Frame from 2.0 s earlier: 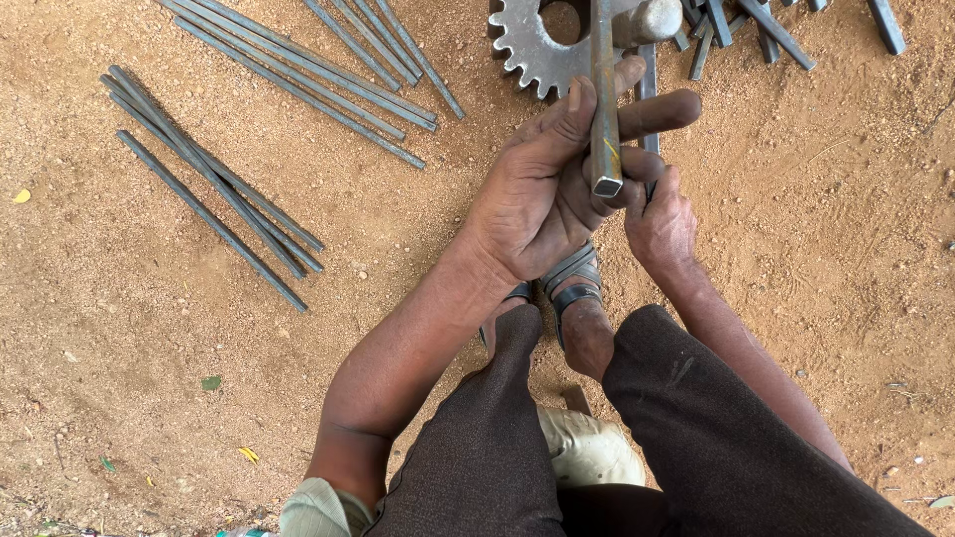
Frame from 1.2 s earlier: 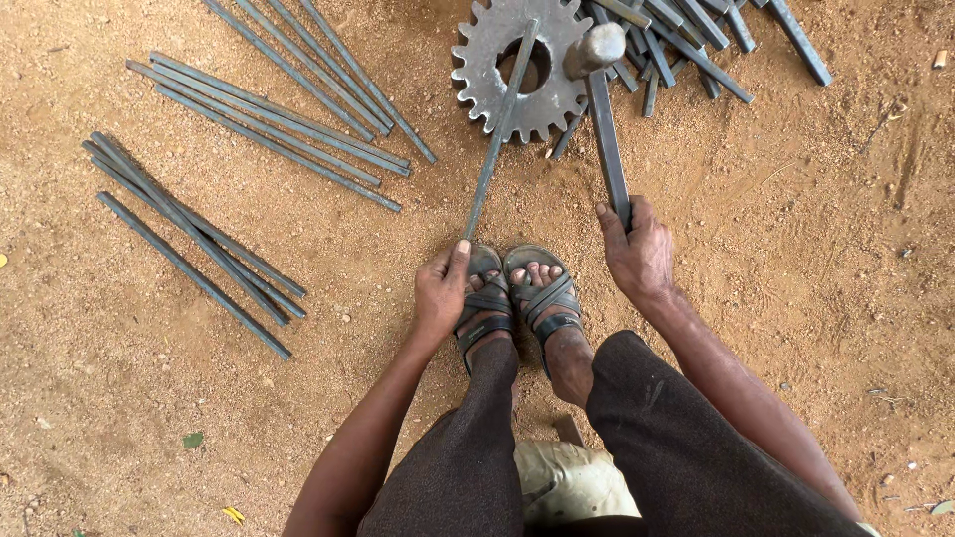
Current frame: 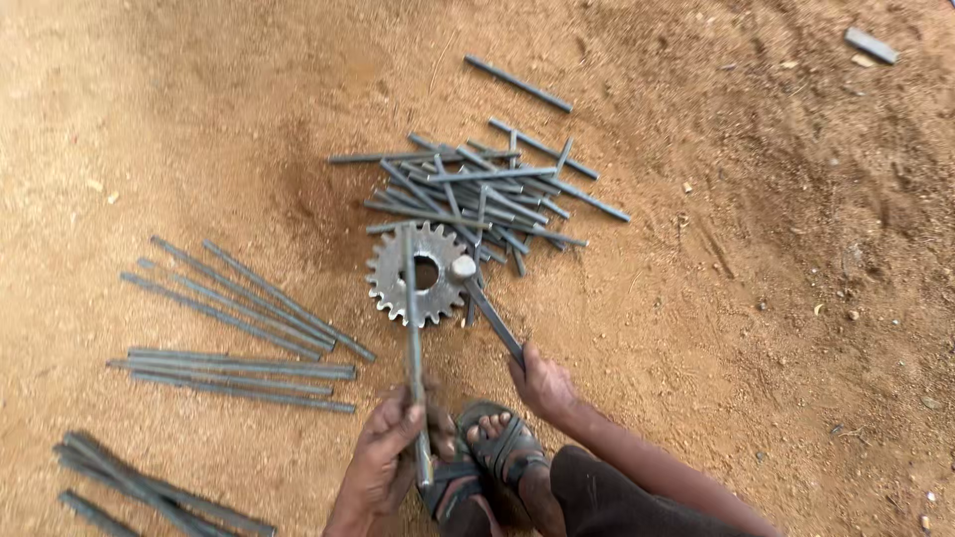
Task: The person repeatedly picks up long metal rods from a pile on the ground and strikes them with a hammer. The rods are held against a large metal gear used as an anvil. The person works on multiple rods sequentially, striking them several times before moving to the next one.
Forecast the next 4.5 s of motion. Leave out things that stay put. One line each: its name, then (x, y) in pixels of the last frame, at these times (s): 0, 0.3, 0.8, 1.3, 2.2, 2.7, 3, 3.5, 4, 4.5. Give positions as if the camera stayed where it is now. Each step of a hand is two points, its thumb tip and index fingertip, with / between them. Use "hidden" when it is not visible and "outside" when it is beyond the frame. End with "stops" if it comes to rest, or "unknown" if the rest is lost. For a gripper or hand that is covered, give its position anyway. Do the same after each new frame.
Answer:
metal-handled hammer: (491, 312) (481, 332) (487, 331) (503, 302) (498, 293) (502, 294) (494, 291) (521, 287) (508, 266) (504, 298)
long square metal rod: (415, 343) (192, 339) (407, 344) (451, 336) (416, 300) (446, 324) (447, 307) (435, 301) (435, 308) (435, 316)
left hand: (421, 405)/(437, 380) (256, 355)/(260, 329) (417, 393)/(429, 395) (446, 385)/(474, 371) (407, 345)/(446, 308) (461, 401)/(475, 385) (456, 397)/(465, 408) (446, 385)/(465, 418) (445, 395)/(461, 427) (446, 402)/(472, 424)
right hand: (510, 360)/(527, 358) (504, 378)/(519, 375) (511, 381)/(526, 377) (526, 350)/(535, 356) (514, 355)/(532, 338) (523, 349)/(544, 352) (518, 347)/(534, 354) (502, 336)/(511, 330) (504, 327)/(519, 325) (523, 349)/(542, 353)

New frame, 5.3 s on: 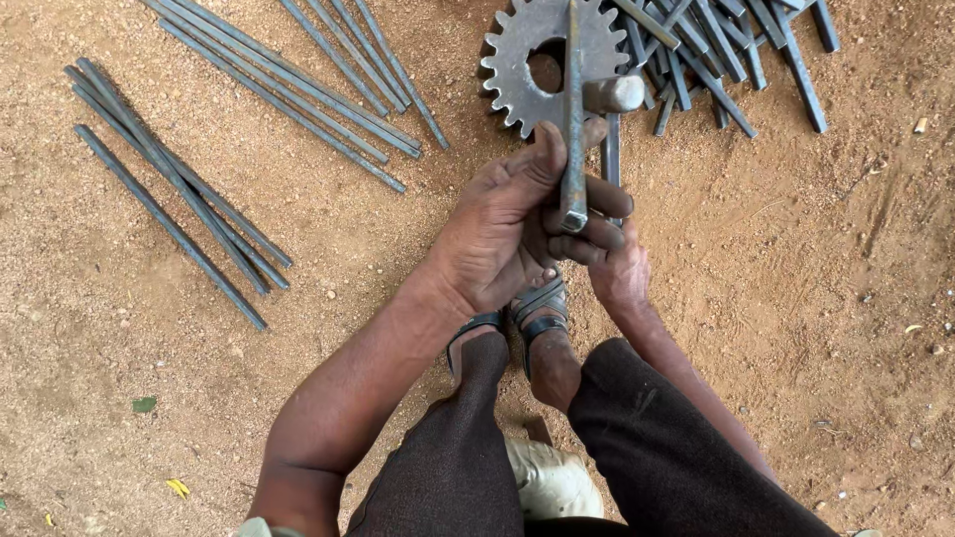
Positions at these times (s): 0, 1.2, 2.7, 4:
metal-handled hammer: (612, 154) (656, 136) (618, 142) (622, 148)
long square metal rod: (575, 97) (541, 131) (591, 134) (578, 147)
left hand: (544, 139)/(601, 141) (503, 227)/(504, 268) (580, 195)/(612, 197) (548, 149)/(607, 152)
right hand: (574, 243)/(606, 226) (612, 198)/(622, 201) (588, 227)/(611, 228) (590, 231)/(599, 224)

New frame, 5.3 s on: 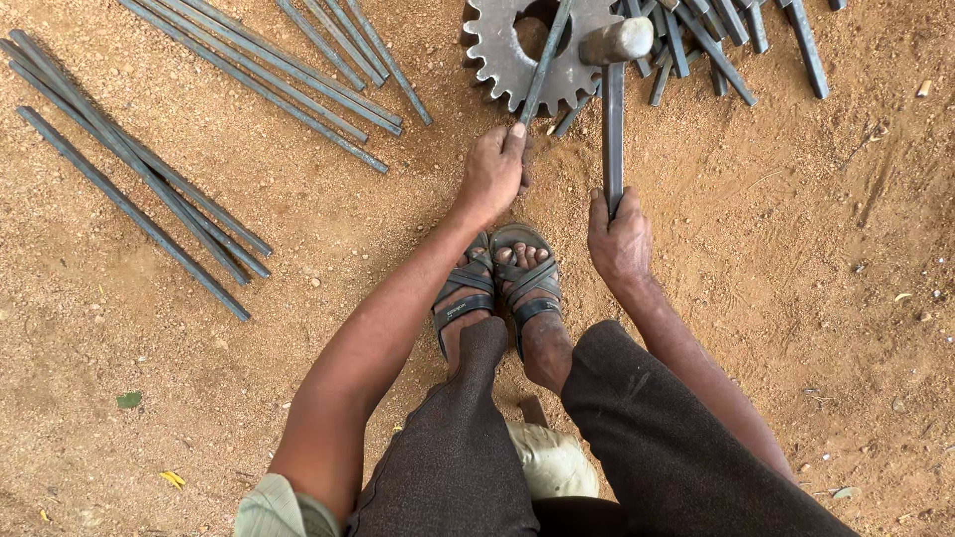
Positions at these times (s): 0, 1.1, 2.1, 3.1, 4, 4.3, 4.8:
long square metal rod: (546, 57) (540, 59) (558, 100) (525, 110) (546, 102) (605, 99) (590, 100)
left hand: (517, 132)/(529, 150) (498, 131)/(522, 148) (543, 89)/(602, 94) (495, 198)/(491, 191) (506, 223)/(526, 224) (558, 168)/(595, 140) (545, 110)/(613, 102)
right hand: (598, 195)/(607, 209) (594, 194)/(606, 205) (591, 203)/(606, 210) (588, 175)/(602, 184) (600, 193)/(612, 205) (583, 196)/(599, 207) (576, 195)/(587, 196)

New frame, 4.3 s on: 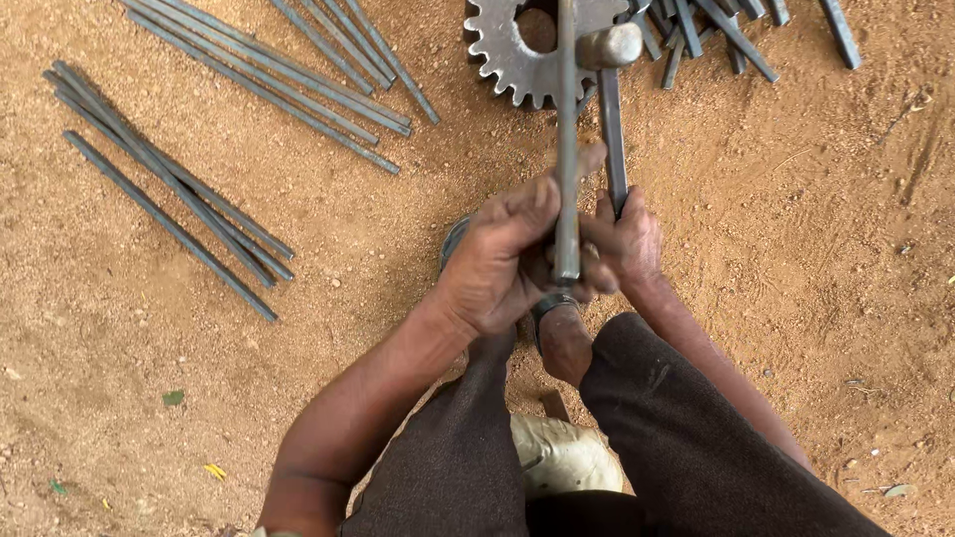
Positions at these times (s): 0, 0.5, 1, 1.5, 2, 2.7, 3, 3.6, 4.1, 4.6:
metal-handled hammer: (612, 116) (617, 123) (629, 110) (627, 104) (640, 106) (640, 116) (638, 115) (615, 134) (615, 134) (614, 127)
long square metal rod: (567, 119) (535, 129) (515, 143) (517, 152) (241, 167) (176, 204) stops
long square metal rod: (264, 92) (264, 92) (264, 92) (264, 92) (264, 92) (234, 115) (217, 120) (479, 94) (521, 141) (518, 146)
left hand: (543, 181)/(586, 149) (519, 130)/(595, 113) (541, 152)/(565, 181) (543, 138)/(578, 135) (312, 240)/(294, 230) (353, 135)/(342, 145) (342, 140)/(347, 148) (460, 204)/(471, 229) (524, 174)/(566, 133) (493, 149)/(573, 134)
right hand: (594, 199)/(611, 209) (585, 198)/(598, 199) (586, 196)/(593, 192) (606, 196)/(619, 192) (624, 189)/(639, 203) (624, 200)/(638, 212) (623, 199)/(639, 211) (606, 210)/(619, 220) (586, 223)/(594, 227) (591, 224)/(589, 213)

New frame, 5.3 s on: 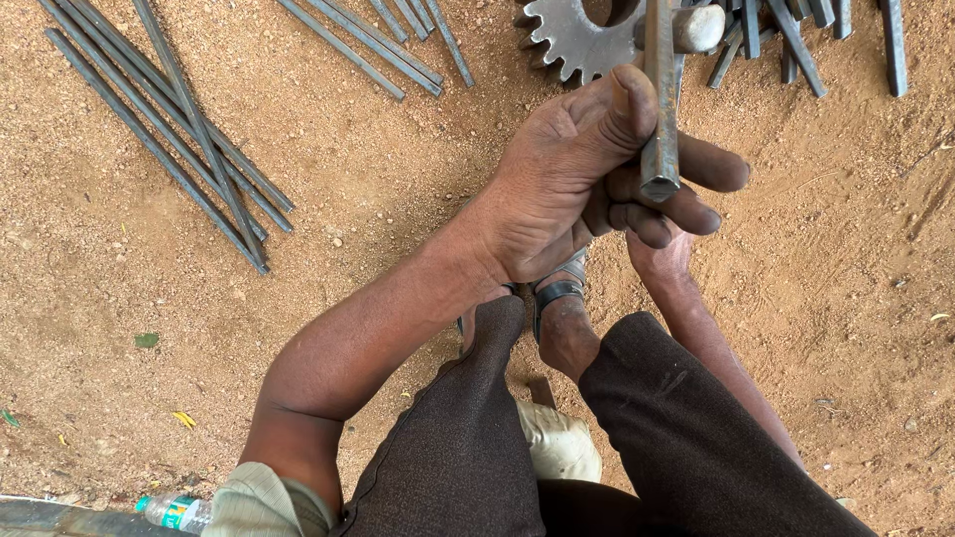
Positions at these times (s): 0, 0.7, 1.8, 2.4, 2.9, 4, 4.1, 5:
metal-handled hammer: (679, 87) (768, 91) (666, 81) (653, 84) (651, 99) (635, 56) (668, 44) (643, 101)
long square metal rod: (660, 78) (591, 40) (612, 42) (773, 39) (744, 57) (581, 65) (587, 59) (683, 95)
left hand: (632, 99)/(671, 132) (549, 123)/(547, 135) (537, 160)/(559, 167) (643, 85)/(696, 52) (644, 67)/(711, 38) (524, 160)/(520, 180) (522, 167)/(516, 187) (579, 210)/(625, 202)
right hand: (624, 200)/(629, 193) (671, 195)/(675, 204) (633, 170)/(644, 183) (612, 190)/(617, 190) (605, 197)/(615, 193) (620, 153)/(630, 171) (636, 145)/(645, 164) (624, 182)/(632, 199)

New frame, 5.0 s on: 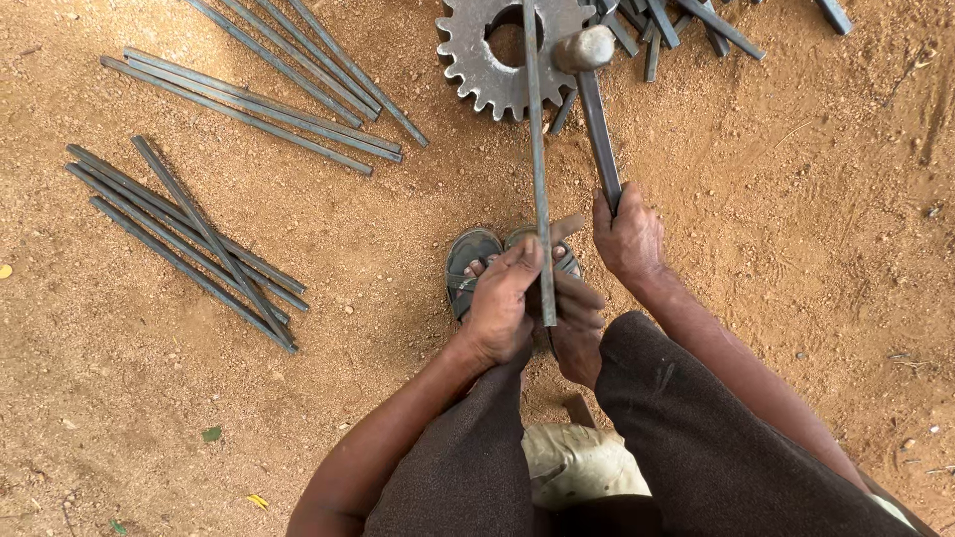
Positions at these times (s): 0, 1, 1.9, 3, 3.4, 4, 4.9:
metal-handled hammer: (594, 116) (598, 119) (606, 113) (569, 79) (563, 78) (595, 101) (598, 106)
long square metal rod: (537, 149) (536, 137) (532, 147) (514, 74) (518, 99) (531, 140) (530, 137)
left hand: (530, 243)/(577, 222) (501, 172)/(553, 134) (518, 172)/(566, 166) (507, 139)/(522, 176) (507, 167)/(516, 204) (528, 239)/(558, 227) (482, 150)/(550, 106)
right hand: (599, 193)/(613, 205) (584, 211)/(599, 194) (591, 208)/(594, 206) (580, 168)/(594, 178) (583, 161)/(599, 170) (600, 180)/(616, 191) (588, 195)/(601, 184)

